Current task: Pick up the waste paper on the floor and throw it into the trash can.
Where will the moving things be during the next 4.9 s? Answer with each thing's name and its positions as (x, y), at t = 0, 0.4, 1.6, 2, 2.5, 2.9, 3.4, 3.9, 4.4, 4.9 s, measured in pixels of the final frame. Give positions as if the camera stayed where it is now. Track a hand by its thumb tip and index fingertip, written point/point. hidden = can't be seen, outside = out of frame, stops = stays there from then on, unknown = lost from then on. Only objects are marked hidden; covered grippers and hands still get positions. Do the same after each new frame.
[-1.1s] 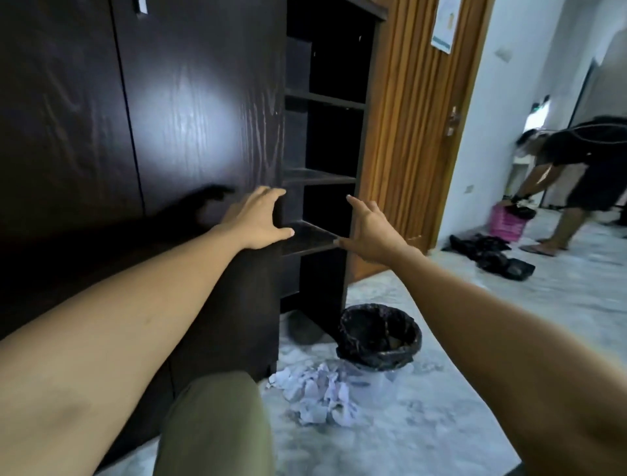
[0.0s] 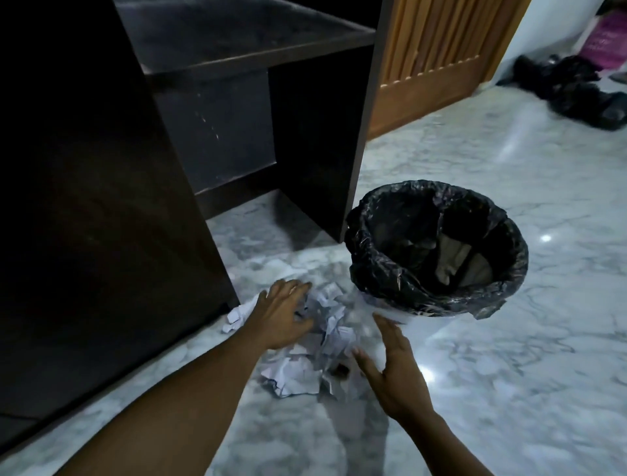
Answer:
bunch of white paper scraps: (306, 343) (313, 351) (301, 365) (314, 372) (316, 376) (318, 375) (316, 378) (323, 392) (323, 388) (330, 375)
left hand: (313, 317)/(309, 282) (329, 334)/(328, 303) (281, 406)/(277, 311) (309, 429)/(314, 343) (318, 400)/(315, 362) (320, 386)/(314, 371) (304, 374)/(319, 365) (325, 437)/(321, 372) (332, 437)/(320, 368) (327, 404)/(316, 374)
right hand: (355, 348)/(375, 310) (337, 392)/(365, 328) (329, 412)/(319, 323) (328, 419)/(323, 335) (319, 405)/(326, 336) (320, 401)/(322, 347) (326, 383)/(320, 347) (342, 451)/(327, 361) (338, 406)/(326, 368) (374, 379)/(364, 361)

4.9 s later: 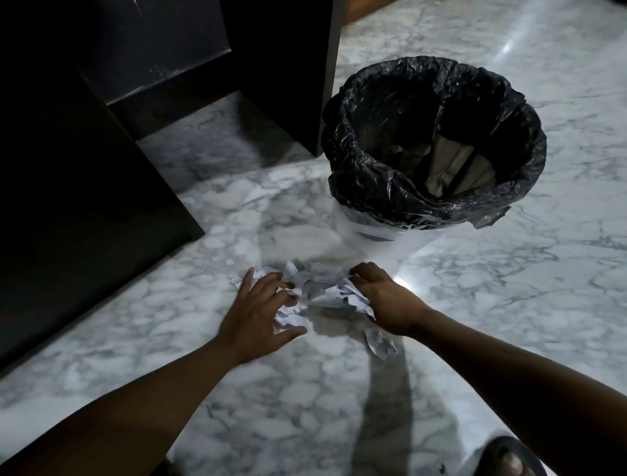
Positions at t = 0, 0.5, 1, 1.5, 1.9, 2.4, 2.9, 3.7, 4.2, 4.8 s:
bunch of white paper scraps: (310, 299) (322, 309) (324, 298) (329, 300) (327, 299) (322, 310) (321, 306) (331, 295) (464, 161) (494, 53)
left hand: (307, 327)/(295, 299) (310, 320)/(316, 274) (322, 316)/(321, 282) (332, 302)/(328, 276) (333, 298)/(328, 278) (334, 311)/(325, 294) (331, 306)/(308, 302) (341, 294)/(328, 281) (471, 161)/(429, 147) (501, 18)/(464, 52)
right hand: (356, 301)/(345, 283) (351, 336)/(354, 316) (352, 326)/(354, 287) (348, 332)/(351, 304) (354, 309)/(359, 273) (342, 320)/(346, 296) (359, 304)/(358, 302) (372, 290)/(368, 279) (614, 164)/(588, 145) (554, 45)/(548, 32)

